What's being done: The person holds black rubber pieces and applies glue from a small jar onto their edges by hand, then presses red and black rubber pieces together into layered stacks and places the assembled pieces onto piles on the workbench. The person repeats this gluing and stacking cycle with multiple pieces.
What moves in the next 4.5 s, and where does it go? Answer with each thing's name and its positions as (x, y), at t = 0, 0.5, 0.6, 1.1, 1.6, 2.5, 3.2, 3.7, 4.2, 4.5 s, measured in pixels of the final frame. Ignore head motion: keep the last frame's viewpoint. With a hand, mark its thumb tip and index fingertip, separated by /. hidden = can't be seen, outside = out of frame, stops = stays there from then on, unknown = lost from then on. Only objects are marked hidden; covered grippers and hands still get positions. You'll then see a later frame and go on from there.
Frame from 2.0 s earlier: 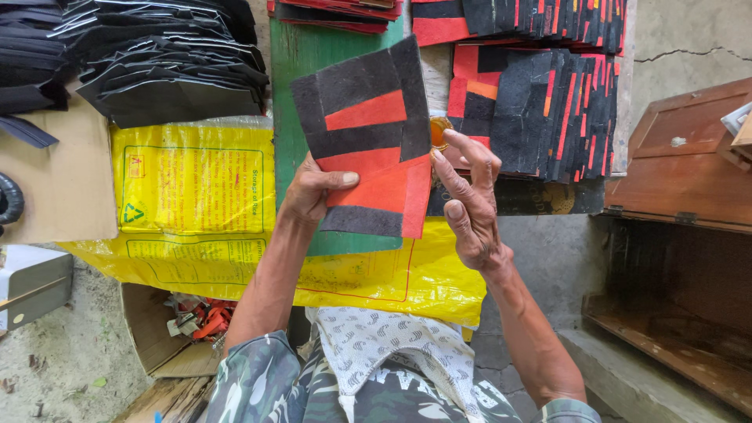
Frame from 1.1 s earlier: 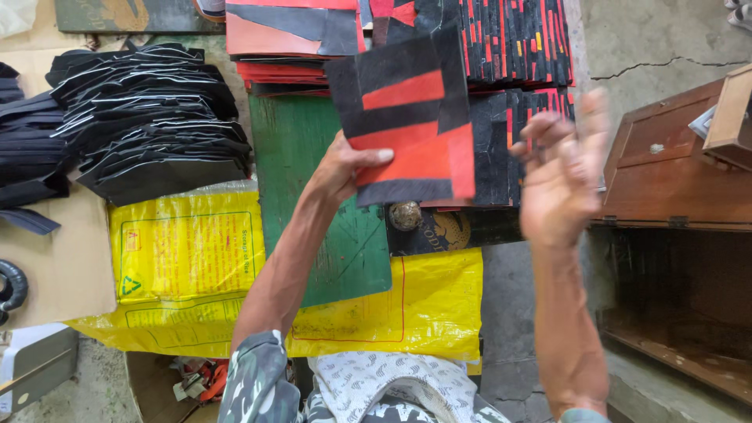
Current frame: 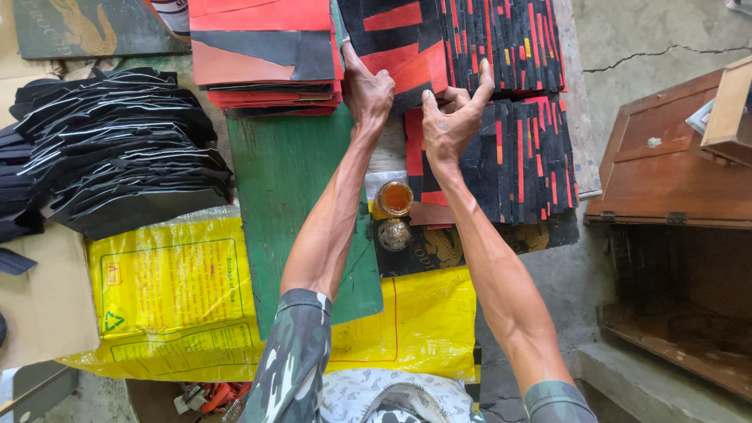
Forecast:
red and black patchwork panel: (399, 45) (399, 42) (400, 42) (400, 43) (398, 41) (398, 44) (387, 69) stops
tapered black rubber piece: (147, 214) (147, 214) (147, 214) (147, 214) (147, 214) (147, 214) (147, 214) (132, 216) (310, 237) (324, 250)
left hand: (384, 64)/(339, 22) (381, 62)/(349, 27) (387, 57)/(336, 12) (392, 65)/(383, 43) (396, 70)/(394, 53) (404, 77)/(409, 29) (210, 206)/(216, 173) (194, 215)/(196, 205) (309, 250)/(295, 223) (328, 253)/(332, 226)
right hand: (425, 93)/(488, 60) (427, 93)/(489, 58) (427, 93)/(488, 59) (429, 95)/(490, 57) (431, 93)/(488, 53) (448, 173)/(432, 157) (438, 199)/(416, 196) (437, 196)/(417, 193) (428, 201)/(414, 193) (443, 188)/(422, 189)

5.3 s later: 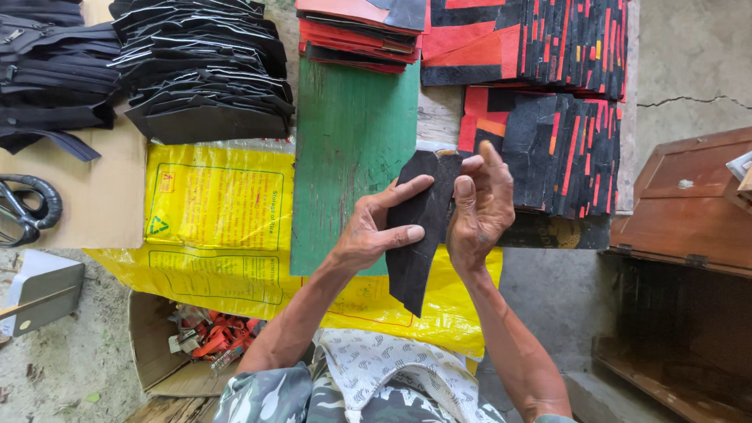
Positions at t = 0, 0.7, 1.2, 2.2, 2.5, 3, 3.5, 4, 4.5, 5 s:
tapered black rubber piece: (419, 226) (421, 223) (417, 212) (408, 190) (405, 184) (407, 189) (418, 218) (417, 216) (406, 175) (341, 145)
left hand: (421, 237)/(428, 182) (424, 234)/(429, 176) (421, 220)/(420, 163) (420, 199)/(410, 142) (416, 192)/(403, 136) (414, 194)/(407, 139) (413, 220)/(427, 167) (416, 218)/(426, 164) (417, 183)/(404, 127) (347, 146)/(359, 150)
right hand: (459, 179)/(487, 148) (463, 180)/(468, 153) (449, 200)/(452, 171) (441, 214)/(442, 178) (438, 220)/(435, 185) (451, 216)/(440, 174) (465, 191)/(466, 141) (466, 191)/(466, 140) (440, 226)/(433, 181) (521, 189)/(496, 167)

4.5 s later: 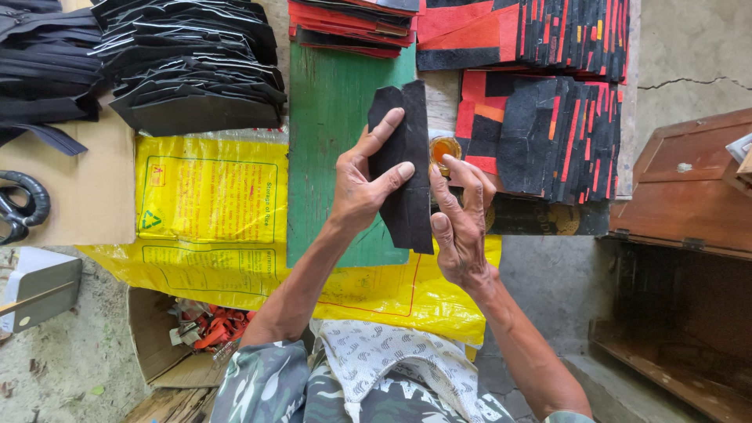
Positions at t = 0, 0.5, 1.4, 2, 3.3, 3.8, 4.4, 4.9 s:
tapered black rubber piece: (402, 165) (335, 134) (349, 141) (355, 142) (385, 141) (419, 131) (432, 137) (420, 131)
left hand: (413, 172)/(399, 114) (340, 135)/(353, 139) (363, 150)/(361, 159) (364, 146)/(368, 156) (381, 135)/(398, 120) (423, 178)/(422, 132) (428, 188)/(431, 137) (425, 178)/(421, 123)
right hand: (437, 216)/(430, 170) (520, 176)/(493, 155) (463, 176)/(447, 157) (464, 171)/(445, 159) (480, 167)/(457, 164) (447, 190)/(461, 155) (452, 186)/(465, 144) (442, 205)/(452, 163)

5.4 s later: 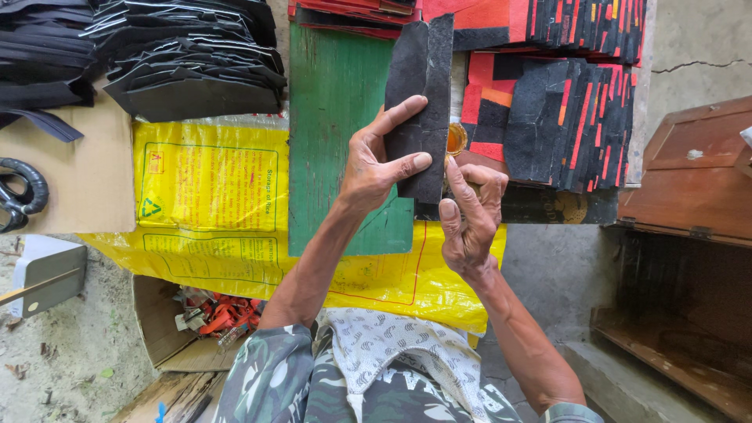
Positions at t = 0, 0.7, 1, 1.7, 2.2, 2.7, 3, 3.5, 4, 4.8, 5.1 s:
tapered black rubber piece: (419, 108) (408, 101) (412, 103) (443, 127) (469, 44) outside outside outside outside stops
left hand: (430, 163)/(420, 101) (424, 148)/(410, 93) (424, 153)/(412, 95) (434, 177)/(436, 120) (468, 81)/(462, 33) (499, 6)/outside (504, 7)/outside (494, 9)/outside outside outside unknown
right hand: (441, 200)/(449, 164) (465, 215)/(457, 170) (458, 211)/(448, 161) (468, 190)/(469, 136) (543, 226)/(527, 186) (506, 232)/(505, 203) (499, 229)/(498, 200) (496, 225)/(496, 196) (459, 212)/(472, 184) (433, 36)/outside (424, 34)/outside

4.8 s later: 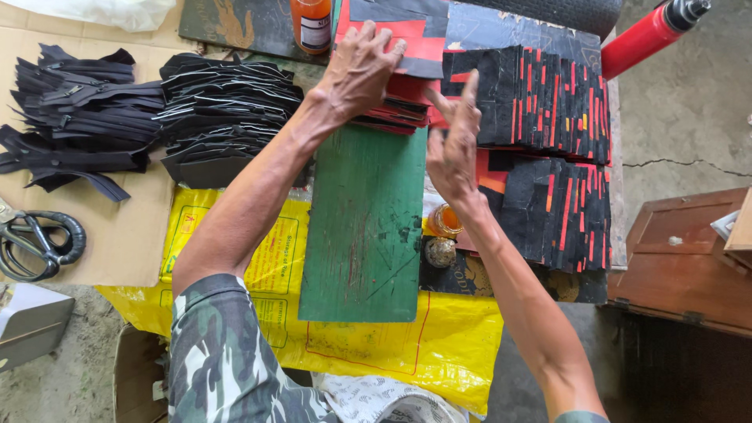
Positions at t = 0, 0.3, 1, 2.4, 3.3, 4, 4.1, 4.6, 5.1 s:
red and black patchwork panel with brown strip: (394, 29) (378, 98) (345, 240) (345, 191) (411, 263) (406, 274) (406, 274) (405, 268) (404, 256)
right hand: (438, 132)/(480, 74) (431, 129)/(461, 64) (467, 236)/(451, 220) (462, 239)/(451, 227) (501, 217)/(518, 179) (488, 235)/(501, 209) (488, 234)/(499, 209) (486, 239)/(488, 213) (477, 248)/(479, 218)

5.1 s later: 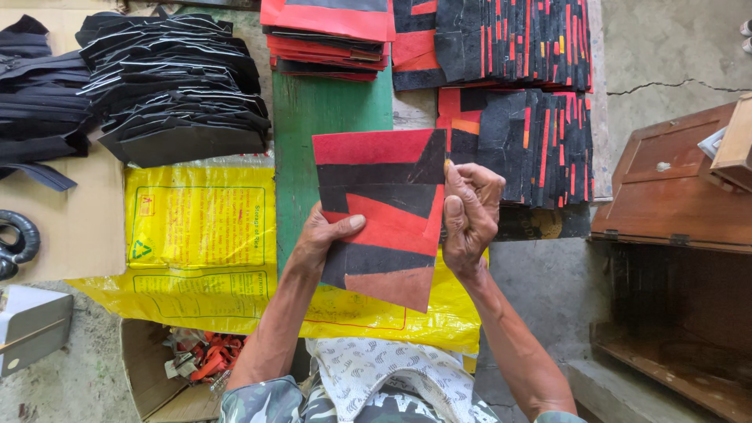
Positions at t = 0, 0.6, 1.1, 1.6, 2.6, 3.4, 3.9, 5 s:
red and black patchwork panel with brown strip: (381, 215) (374, 196) (372, 199) (378, 211) (340, 175) (350, 160) (346, 153) (336, 147)
left hand: (360, 220)/(363, 197) (356, 211)/(356, 190) (356, 213)/(357, 188) (361, 218)/(362, 193) (332, 211)/(329, 172) (344, 196)/(344, 161) (340, 190)/(337, 156) (334, 183)/(332, 153)
right hand: (450, 196)/(450, 165) (440, 210)/(439, 183) (479, 194)/(459, 169) (462, 188)/(452, 146) (441, 186)/(431, 176) (430, 213)/(430, 178) (433, 224)/(427, 193) (434, 253)/(418, 214)

